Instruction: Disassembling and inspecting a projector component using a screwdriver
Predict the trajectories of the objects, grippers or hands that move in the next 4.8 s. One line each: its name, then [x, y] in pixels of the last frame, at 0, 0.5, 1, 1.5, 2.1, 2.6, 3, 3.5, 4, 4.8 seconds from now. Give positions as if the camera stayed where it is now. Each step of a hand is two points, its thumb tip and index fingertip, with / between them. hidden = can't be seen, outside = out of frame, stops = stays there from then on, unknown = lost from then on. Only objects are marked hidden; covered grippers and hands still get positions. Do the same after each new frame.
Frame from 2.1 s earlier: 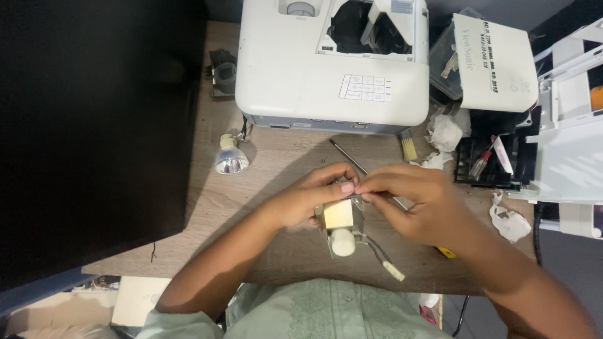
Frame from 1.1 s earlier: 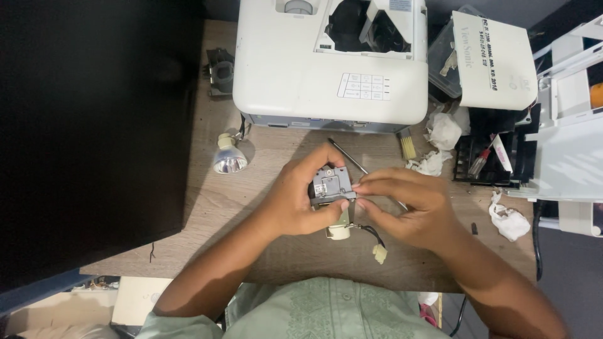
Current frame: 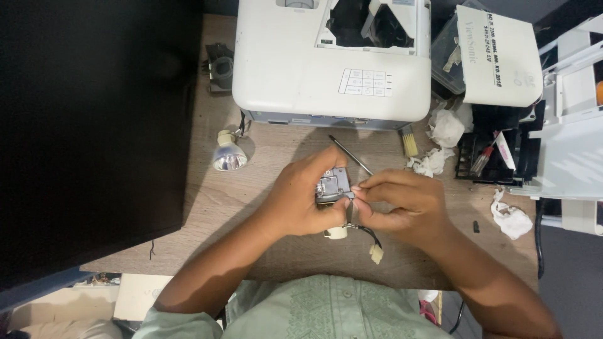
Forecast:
projector lamp module with cable: [335, 196] [335, 195] [348, 181] [367, 186] [364, 187] [359, 186] [359, 187] [358, 189] [351, 209] [345, 224]
left hand: [348, 209]/[343, 173] [349, 206]/[344, 172] [344, 172]/[339, 154] [353, 190]/[355, 157] [341, 192]/[358, 174] [340, 182]/[352, 174] [340, 181]/[354, 177] [337, 178]/[351, 172] [337, 180]/[350, 178] [345, 184]/[360, 184]
right hand: [352, 198]/[363, 200] [351, 198]/[365, 201] [401, 164]/[395, 153] [366, 208]/[373, 183] [378, 210]/[358, 195] [368, 208]/[359, 190] [367, 209]/[358, 188] [368, 210]/[353, 188] [435, 273]/[427, 230] [358, 196]/[357, 190]

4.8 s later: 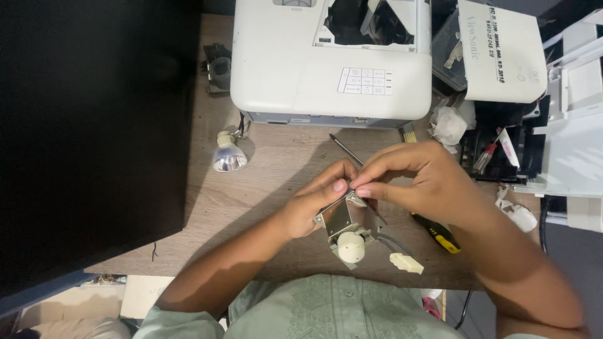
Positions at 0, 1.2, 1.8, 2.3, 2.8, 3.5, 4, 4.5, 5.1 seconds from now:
projector lamp module with cable: [345, 221] [317, 170] [320, 177] [321, 180] [319, 182] [318, 177] stops
long screwdriver with black and yellow handle: [396, 200] [474, 203] [442, 210] [436, 211] [438, 209] [433, 205] [437, 195] [434, 199] [439, 202]
left hand: [344, 182]/[360, 181] [305, 139]/[332, 146] [310, 147]/[333, 154] [313, 151]/[334, 158] [317, 158]/[335, 160] [315, 150]/[323, 154] [314, 148]/[322, 149] [314, 150]/[326, 151] [315, 153]/[324, 154]
right hand: [356, 193]/[356, 187] [505, 248]/[518, 231] [488, 240]/[497, 224] [484, 247]/[491, 222] [490, 244]/[486, 220] [488, 236]/[482, 215] [491, 235]/[505, 208] [483, 244]/[485, 215] [490, 225]/[468, 226]

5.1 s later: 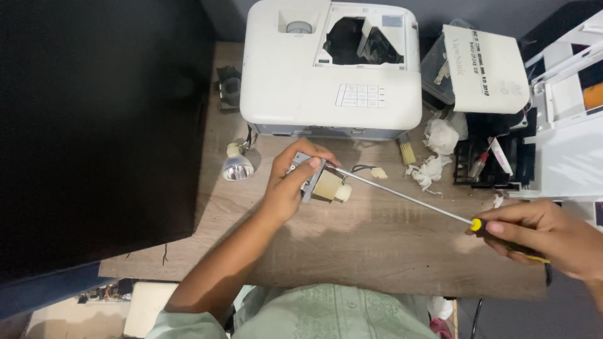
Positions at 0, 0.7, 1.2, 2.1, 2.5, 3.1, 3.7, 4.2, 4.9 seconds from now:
long screwdriver with black and yellow handle: [437, 209] [436, 215] [431, 196] [432, 202] [432, 200] [436, 219] [432, 215] [445, 220] [452, 221]
right hand: [487, 230]/[467, 233] [485, 234]/[467, 237] [479, 227]/[486, 199] [486, 225]/[481, 211] [496, 242]/[491, 204] [482, 242]/[458, 244] [481, 242]/[467, 227] [496, 259]/[473, 221] [523, 263]/[500, 233]

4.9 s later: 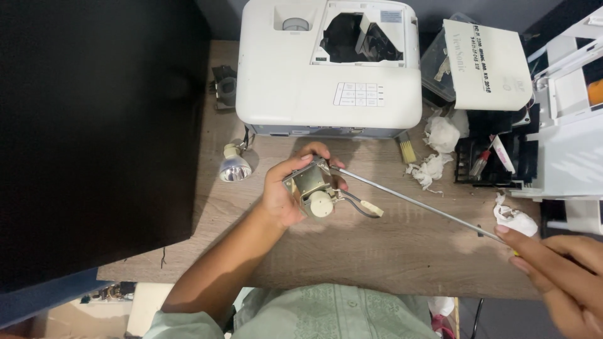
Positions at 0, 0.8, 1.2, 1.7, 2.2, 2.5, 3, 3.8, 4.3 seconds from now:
projector lamp module with cable: [312, 187] [313, 190] [314, 188] [319, 181] [328, 204] [330, 204] [335, 201] stops
long screwdriver with black and yellow handle: [452, 218] [443, 221] [441, 228] [428, 207] [397, 202] [371, 198] [365, 192] stops
left hand: [310, 160]/[323, 159] [310, 163]/[321, 163] [310, 164]/[323, 163] [322, 173]/[329, 162] [327, 182]/[352, 179] [331, 169]/[347, 156] [331, 183]/[345, 171] [341, 168]/[341, 168] [342, 168]/[342, 169]
right hand: [524, 261]/[501, 230] [502, 261]/[483, 230] [501, 267]/[480, 241] [458, 243]/[451, 227] [419, 203]/[409, 226] [369, 203]/[358, 179] [363, 195]/[350, 175] [358, 190]/[353, 170] [358, 188]/[352, 168]

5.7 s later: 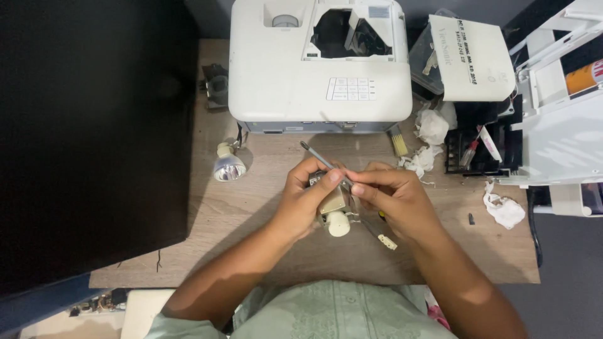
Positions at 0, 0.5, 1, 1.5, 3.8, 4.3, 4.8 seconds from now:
projector lamp module with cable: [333, 202] [333, 206] [335, 209] [332, 206] [465, 154] [463, 165] [403, 179]
long screwdriver with black and yellow handle: [356, 191] [355, 192] [359, 195] [375, 184] [497, 227] [518, 235] [491, 220]
left hand: [342, 170]/[340, 176] [341, 176]/[334, 181] [345, 178]/[334, 189] [330, 169]/[345, 177] unknown
right hand: [353, 188]/[350, 175] [350, 190]/[348, 180] [350, 195]/[347, 192] [366, 182]/[359, 177] [487, 180]/[468, 181] [499, 183]/[470, 185] [416, 213]/[400, 167]

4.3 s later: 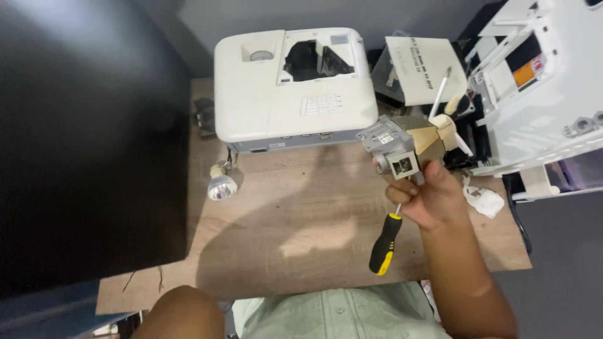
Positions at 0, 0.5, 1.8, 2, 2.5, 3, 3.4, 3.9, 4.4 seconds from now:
projector lamp module with cable: [407, 146] [365, 166] [244, 162] [244, 162] [251, 165] [270, 178] [278, 184] [286, 186] [268, 184]
long screwdriver with black and yellow handle: [412, 174] [393, 167] [325, 177] [333, 193] stops
right hand: [436, 156]/[416, 163] [377, 193]/[362, 157] [309, 180]/[312, 177] [324, 195]/[320, 189] [297, 202]/[294, 197] [298, 206]/[300, 206] [318, 173]/[322, 163] [319, 166]/[320, 158] [327, 161]/[315, 153]

